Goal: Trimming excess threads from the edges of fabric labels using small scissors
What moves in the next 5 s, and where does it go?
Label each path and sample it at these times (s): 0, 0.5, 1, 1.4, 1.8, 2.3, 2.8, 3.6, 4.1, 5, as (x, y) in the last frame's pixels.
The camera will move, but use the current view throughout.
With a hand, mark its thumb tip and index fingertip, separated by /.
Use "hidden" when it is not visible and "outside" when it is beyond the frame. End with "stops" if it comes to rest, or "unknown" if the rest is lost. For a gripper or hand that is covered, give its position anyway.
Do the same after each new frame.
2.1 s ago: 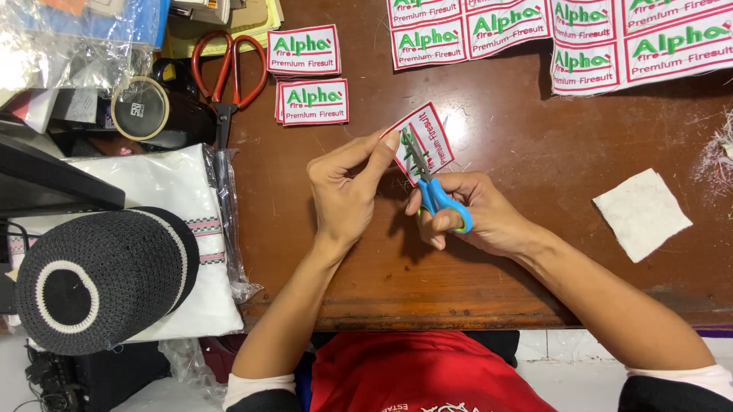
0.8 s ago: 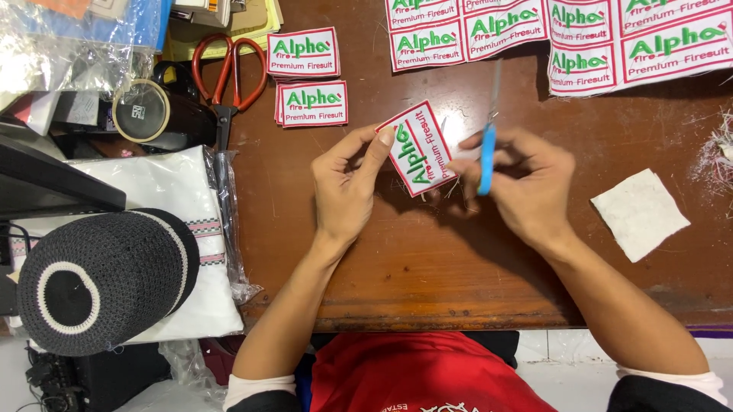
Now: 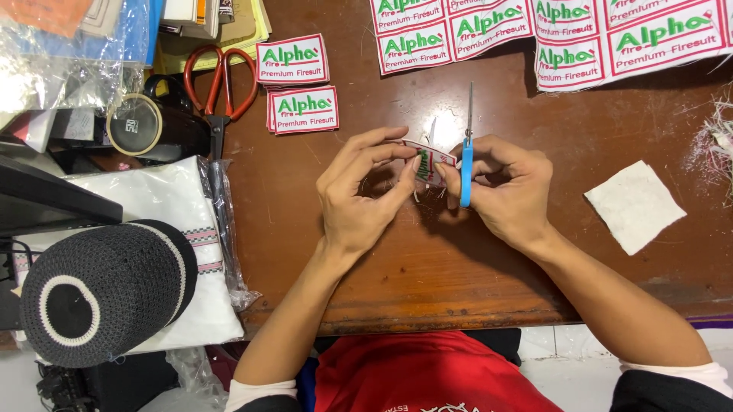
small blue-handled scissors: (467, 150) (451, 173) (453, 169) (461, 159) (449, 175) (448, 174) (454, 166) (459, 154) (427, 197) (437, 192)
Alpha fire embroidered fabric label: (426, 162) (423, 164) (420, 167) (426, 164) (423, 165) (417, 167) (422, 164) (418, 172) (395, 151) (404, 156)
left hand: (417, 161)/(411, 153) (417, 161)/(412, 153) (410, 159)/(408, 157) (415, 161)/(410, 152) (417, 163)/(412, 153) (417, 163)/(413, 156) (415, 162)/(409, 151) (411, 160)/(403, 147) (380, 139)/(368, 117) (385, 145)/(396, 146)
right hand: (437, 168)/(446, 159) (421, 180)/(435, 165) (427, 178)/(439, 166) (437, 167)/(445, 162) (423, 185)/(436, 170) (422, 182)/(437, 168) (432, 174)/(442, 166) (425, 180)/(434, 166) (423, 240)/(422, 226) (436, 234)/(430, 220)

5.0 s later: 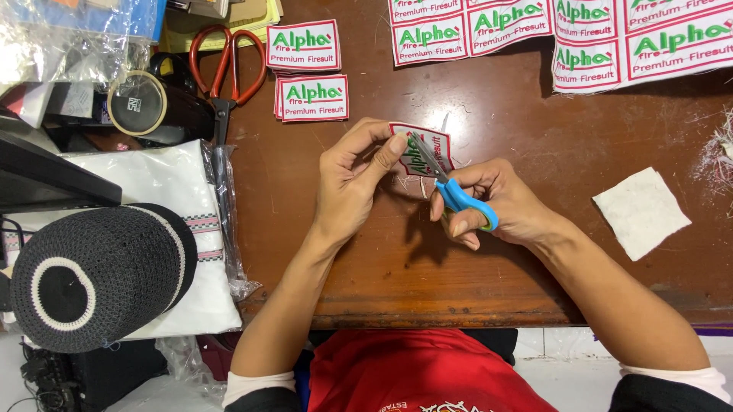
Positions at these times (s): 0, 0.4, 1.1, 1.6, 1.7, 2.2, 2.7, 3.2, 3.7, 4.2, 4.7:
small blue-handled scissors: (450, 189) (450, 188) (453, 172) (444, 169) (445, 169) (448, 164) stops
Alpha fire embroidered fabric label: (420, 151) (420, 152) (415, 152) (412, 158) (412, 158) (412, 162) (408, 162) (405, 169) (404, 166) (400, 164) (393, 175)
left hand: (402, 139)/(413, 140) (403, 138)/(412, 142) (396, 142)/(398, 142) (397, 148)/(399, 153) (397, 148)/(399, 153) (397, 145)/(398, 154) (394, 144)/(394, 153) (392, 146)/(390, 154) (399, 145)/(398, 126) (393, 149)/(398, 125) (387, 156)/(396, 130)
right hand: (448, 232)/(441, 217) (440, 231)/(438, 216) (429, 196)/(443, 175) (444, 185)/(453, 164) (444, 182)/(453, 164) (455, 170)/(461, 159) (463, 164)/(461, 156) (469, 163)/(460, 153) (467, 158)/(462, 149) stops

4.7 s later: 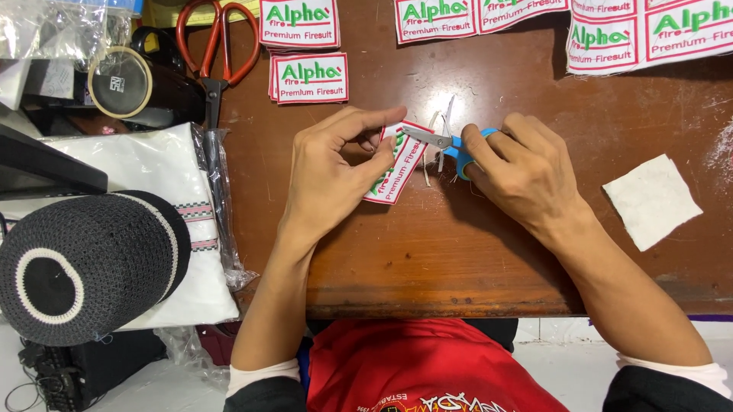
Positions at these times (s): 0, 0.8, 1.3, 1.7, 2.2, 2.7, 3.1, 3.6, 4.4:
small blue-handled scissors: (455, 145) (449, 149) (448, 152) (446, 154) (461, 143) (469, 137) (469, 134) (467, 137) (450, 178)
Alpha fire embroidered fabric label: (397, 161) (384, 172) (383, 173) (383, 174) (384, 167) (401, 147) (402, 142) (396, 151) (400, 141)
left hand: (391, 141)/(402, 113) (381, 151)/(392, 122) (376, 153)/(397, 121) (374, 150)/(396, 122) (374, 141)/(392, 115) (401, 139)/(397, 98) (421, 158)/(399, 84) (384, 98)/(396, 100) (382, 108)/(385, 87)
right hand: (474, 140)/(468, 133) (479, 140)/(464, 139) (478, 142)/(465, 138) (472, 145)/(463, 140) (492, 140)/(475, 136) (481, 139)/(478, 130) (474, 140)/(478, 127) (469, 147)/(475, 129) (438, 224)/(442, 206)

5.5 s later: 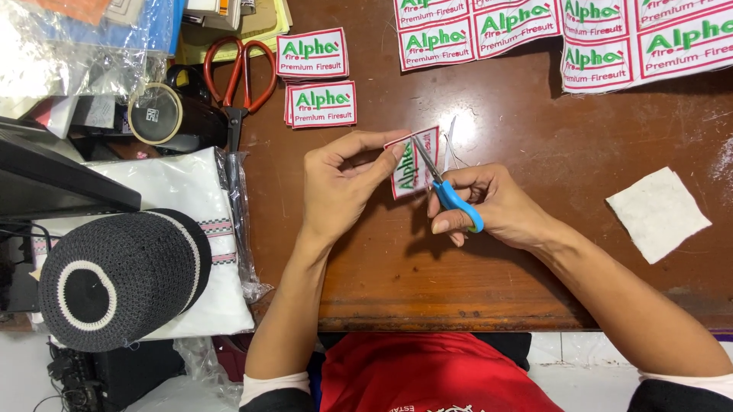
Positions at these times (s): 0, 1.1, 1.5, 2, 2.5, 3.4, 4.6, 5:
small blue-handled scissors: (443, 191) (457, 174) (481, 152) (469, 163) (472, 160) (468, 164) (447, 191) (495, 154)
Alpha fire embroidered fabric label: (413, 164) (413, 163) (436, 188) (440, 184) (442, 177) (444, 177) (421, 158) (434, 170)
left hand: (401, 149)/(400, 133) (402, 145)/(400, 125) (433, 161)/(432, 145) (431, 165)/(441, 157) (430, 167)/(431, 160) (429, 168)/(432, 163) (404, 149)/(402, 141) (416, 156)/(409, 147)
right hand: (429, 230)/(439, 220) (431, 209)/(434, 194) (447, 170)/(454, 170) (443, 178)/(447, 173) (441, 175)/(446, 172) (438, 179)/(447, 174) (431, 226)/(442, 225) (452, 178)/(462, 148)

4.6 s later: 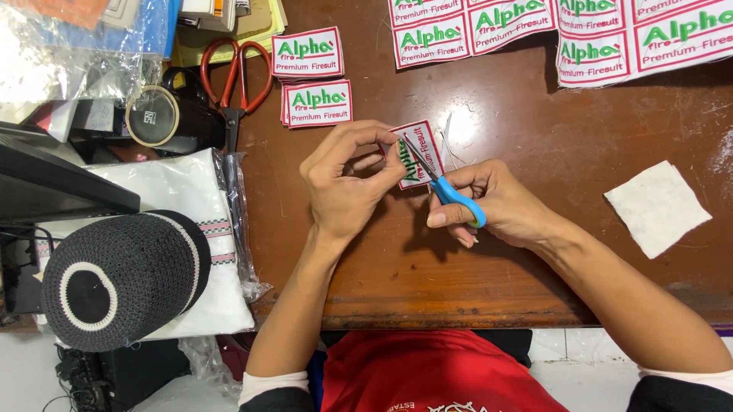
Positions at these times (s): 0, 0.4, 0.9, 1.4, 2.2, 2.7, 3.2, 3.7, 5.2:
small blue-handled scissors: (442, 188) (488, 149) (477, 158) (467, 169) (466, 169) (466, 168) (453, 192) (452, 189) (510, 120)
Alpha fire embroidered fabric label: (415, 154) (428, 167) (448, 181) (444, 174) (442, 176) (440, 174) (415, 157) (410, 153) (455, 146)
left hand: (397, 146)/(395, 138) (410, 153)/(402, 144) (438, 167)/(434, 158) (435, 165)/(432, 161) (436, 169)/(431, 160) (432, 166)/(430, 159) (403, 147)/(402, 142) (401, 147)/(399, 141) (420, 170)/(414, 153)
right hand: (426, 223)/(437, 222) (445, 174)/(456, 144) (446, 170)/(456, 171) (437, 180)/(452, 177) (442, 178)/(456, 173) (440, 177)/(454, 174) (442, 238)/(449, 223) (441, 233)/(449, 224) (474, 139)/(486, 136)

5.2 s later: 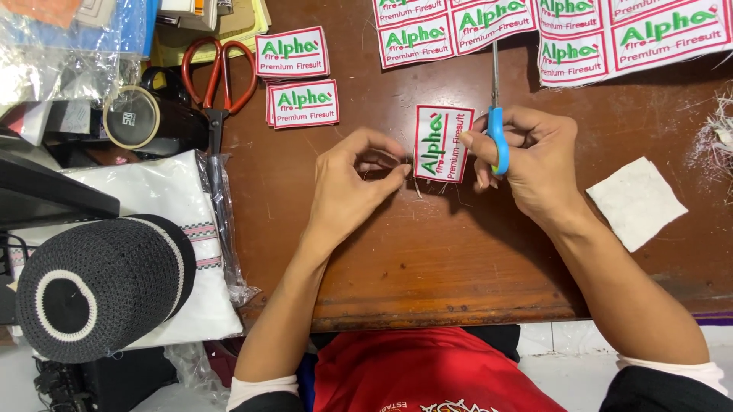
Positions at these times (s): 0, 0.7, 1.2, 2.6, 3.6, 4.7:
small blue-handled scissors: (495, 118) (472, 135) (470, 140) (477, 133) (438, 194) (431, 191)
Alpha fire embroidered fabric label: (442, 144) (422, 170) (420, 174) (407, 159) (366, 151) (364, 149)
left hand: (407, 169)/(401, 151) (419, 151)/(422, 151) (411, 148)/(417, 142) (406, 158)/(399, 132) (384, 151)/(377, 133) (382, 145)/(375, 126)
right hand: (461, 137)/(472, 135) (441, 157)/(449, 155) (441, 165)/(445, 160) (442, 159)/(452, 156) (429, 238)/(439, 227) (421, 234)/(429, 223)

